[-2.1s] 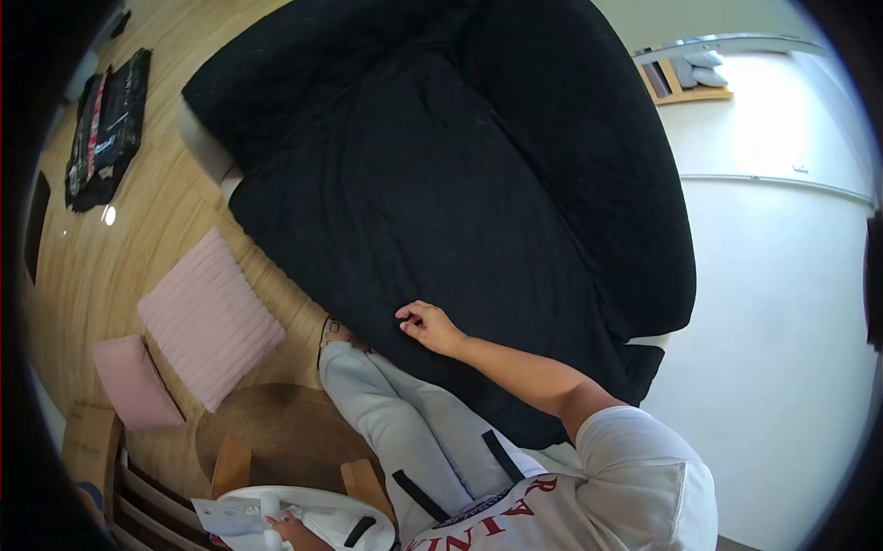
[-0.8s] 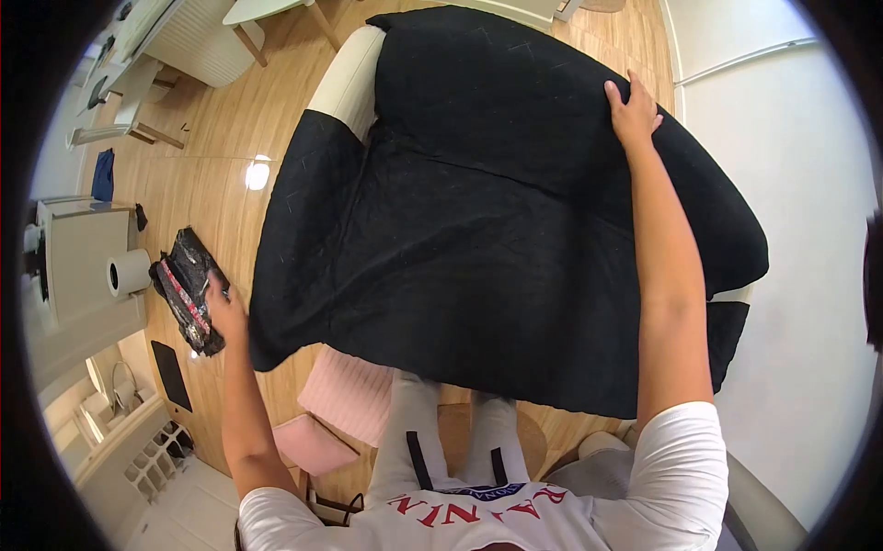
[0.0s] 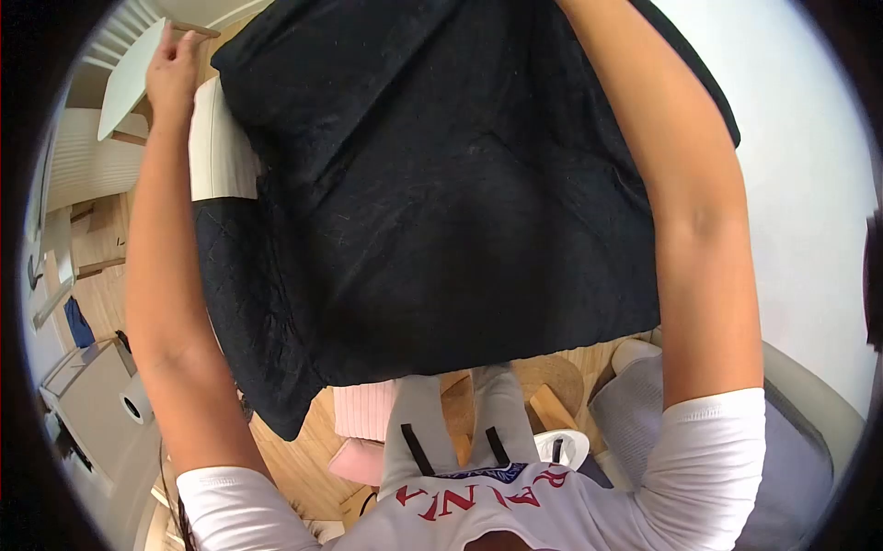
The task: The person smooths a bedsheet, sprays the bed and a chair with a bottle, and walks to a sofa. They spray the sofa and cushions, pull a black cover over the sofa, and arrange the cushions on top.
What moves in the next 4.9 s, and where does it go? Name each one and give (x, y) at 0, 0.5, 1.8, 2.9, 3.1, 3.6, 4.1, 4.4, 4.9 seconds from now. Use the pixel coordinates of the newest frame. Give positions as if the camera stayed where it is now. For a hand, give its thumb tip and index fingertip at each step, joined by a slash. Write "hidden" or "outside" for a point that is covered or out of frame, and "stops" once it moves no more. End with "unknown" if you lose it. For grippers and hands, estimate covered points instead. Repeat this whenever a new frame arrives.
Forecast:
black quilted sofa cover: hidden hidden (580, 180) (412, 202) (369, 221) (379, 227) (327, 274) (339, 258) (375, 228)

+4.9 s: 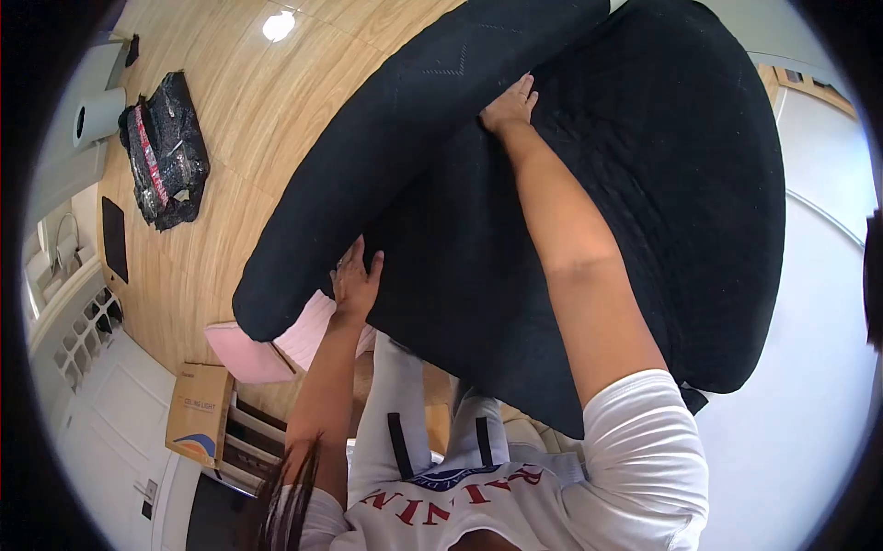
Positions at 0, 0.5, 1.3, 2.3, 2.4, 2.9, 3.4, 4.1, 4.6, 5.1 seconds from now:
black quilted sofa cover: (517, 214) (512, 214) (636, 350) (675, 431) (656, 398) (651, 370) (663, 379) (656, 364) (664, 351) (657, 323)
left hand: (381, 251)/(359, 230) (345, 260)/(334, 257) (640, 348)/(657, 340) (705, 391)/(712, 393) (686, 381)/(688, 383) (670, 346)/(676, 339) (675, 362)/(682, 359) (677, 363)/(690, 347) (668, 292)/(672, 273) (653, 241)/(647, 216)
right hand: (482, 95)/(514, 72) (470, 112)/(504, 83) (662, 367)/(672, 371) (647, 466)/(645, 467) (649, 450)/(651, 449) (620, 405)/(628, 401) (624, 420)/(623, 411) (611, 423)/(612, 419) (676, 371)/(681, 374) (690, 334)/(694, 347)

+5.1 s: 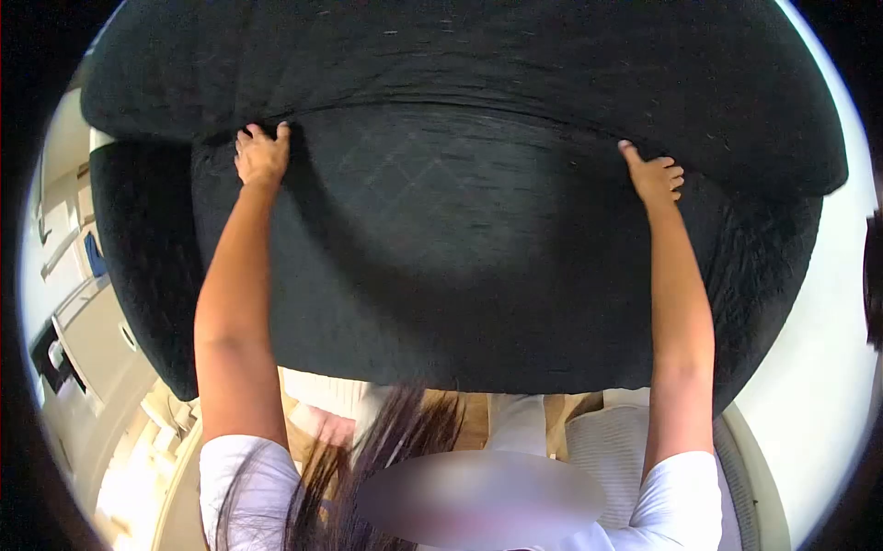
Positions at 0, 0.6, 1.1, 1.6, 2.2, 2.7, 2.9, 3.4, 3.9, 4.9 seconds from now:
black quilted sofa cover: (455, 179) (391, 182) (484, 188) (533, 213) (565, 193) (521, 206) (504, 217) (502, 225) (475, 202) (383, 168)
left hand: (288, 123)/(252, 122) (222, 134)/(202, 138) (269, 135)/(248, 125) (324, 115)/(293, 110) (486, 210)/(478, 162) (147, 295)/(145, 296) (151, 301)/(144, 300) (173, 329)/(162, 327) (186, 326)/(172, 327) (343, 413)/(320, 409)
right hand: (626, 146)/(672, 165) (550, 117)/(621, 134) (672, 170)/(698, 175) (699, 248)/(718, 238) (670, 332)/(686, 320) (729, 361)/(758, 370) (732, 359)/(760, 368) (743, 355)/(770, 363) (742, 359)/(774, 353) (524, 357)/(523, 342)

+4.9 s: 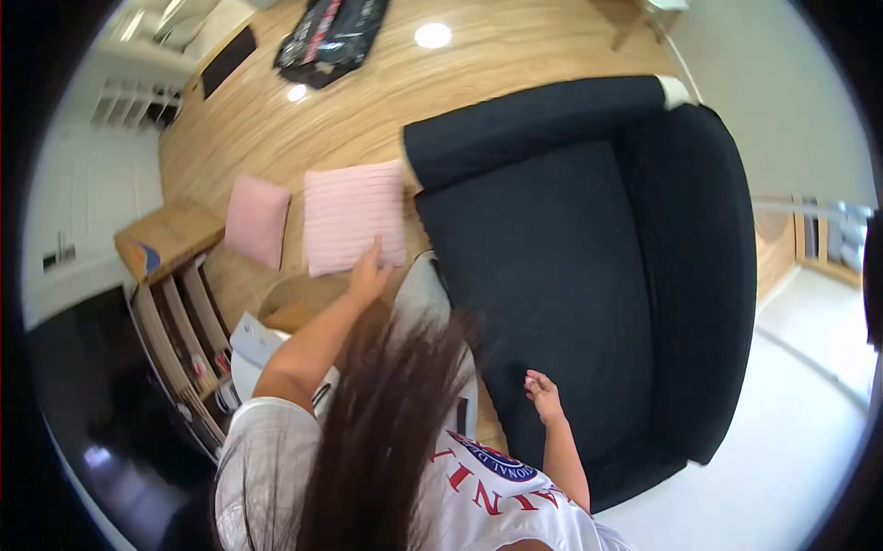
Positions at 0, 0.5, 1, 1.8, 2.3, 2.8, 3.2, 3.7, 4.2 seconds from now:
large pink ribbed cushion: (353, 216) (353, 216) (343, 216) (318, 216) (319, 238) (628, 458) (526, 369) (503, 372) (666, 393)
small pink cushion with one ribbed side: (257, 220) (257, 220) (257, 220) (237, 226) (165, 229) outside (497, 106) (455, 131) (455, 131)
tan plush cushion: hidden (308, 229) (308, 229) hidden hidden (570, 501) (522, 280) (515, 263) (515, 263)
left hand: (394, 265)/(381, 236) (307, 304)/(309, 312) (269, 248)/(286, 254) (222, 249)/(223, 246) (129, 245)/(123, 217) unknown
right hand: (531, 380)/(530, 374) (473, 300)/(478, 306) (395, 206)/(403, 216) (349, 221)/(352, 225) (431, 301)/(449, 263) (607, 481)/(623, 452) (453, 406)/(458, 407) (568, 370)/(594, 359) (674, 443)/(688, 437)

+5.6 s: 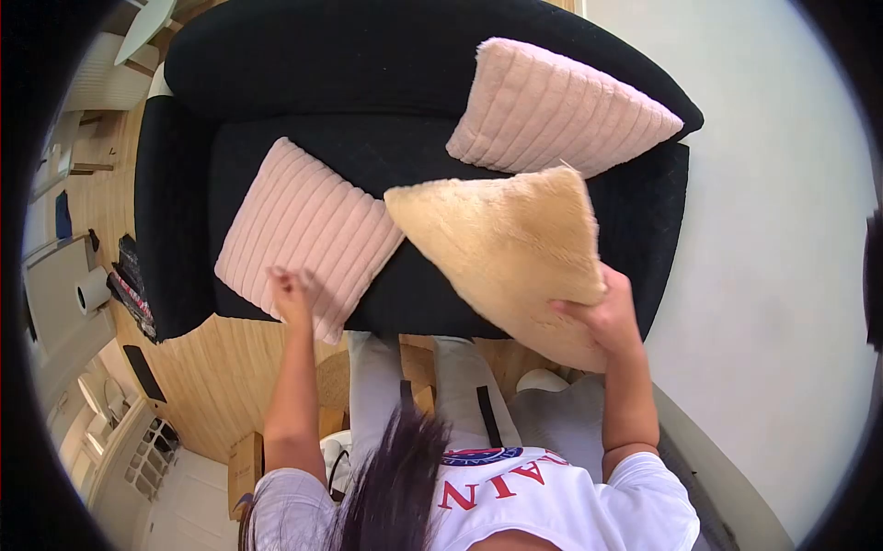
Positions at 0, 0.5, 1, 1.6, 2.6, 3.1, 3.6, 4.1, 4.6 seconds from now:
small pink cushion with one ribbed side: (306, 237) (306, 237) (306, 237) (306, 237) (275, 210) (258, 120) (235, 117) (277, 118) (256, 146)
tan plush cushion: (513, 259) (400, 271) (369, 277) (410, 122) (242, 94) (242, 94) (331, 81) (411, 105) (403, 165)
left hand: (297, 274)/(275, 268) (345, 259)/(352, 210) (306, 306)/(314, 259) (310, 86)/(349, 52) (216, 263)/(245, 250) (236, 145)/(255, 159) (250, 137)/(259, 78) (282, 113)/(318, 83) (341, 350)/(309, 324)
right hand: (554, 307)/(561, 267) (496, 360)/(500, 345) (432, 234)/(431, 219) (489, 161)/(501, 142) (260, 207)/(272, 178) (220, 126)/(243, 75) (397, 79)/(407, 15) (449, 111)/(464, 61) (453, 231)/(452, 222)

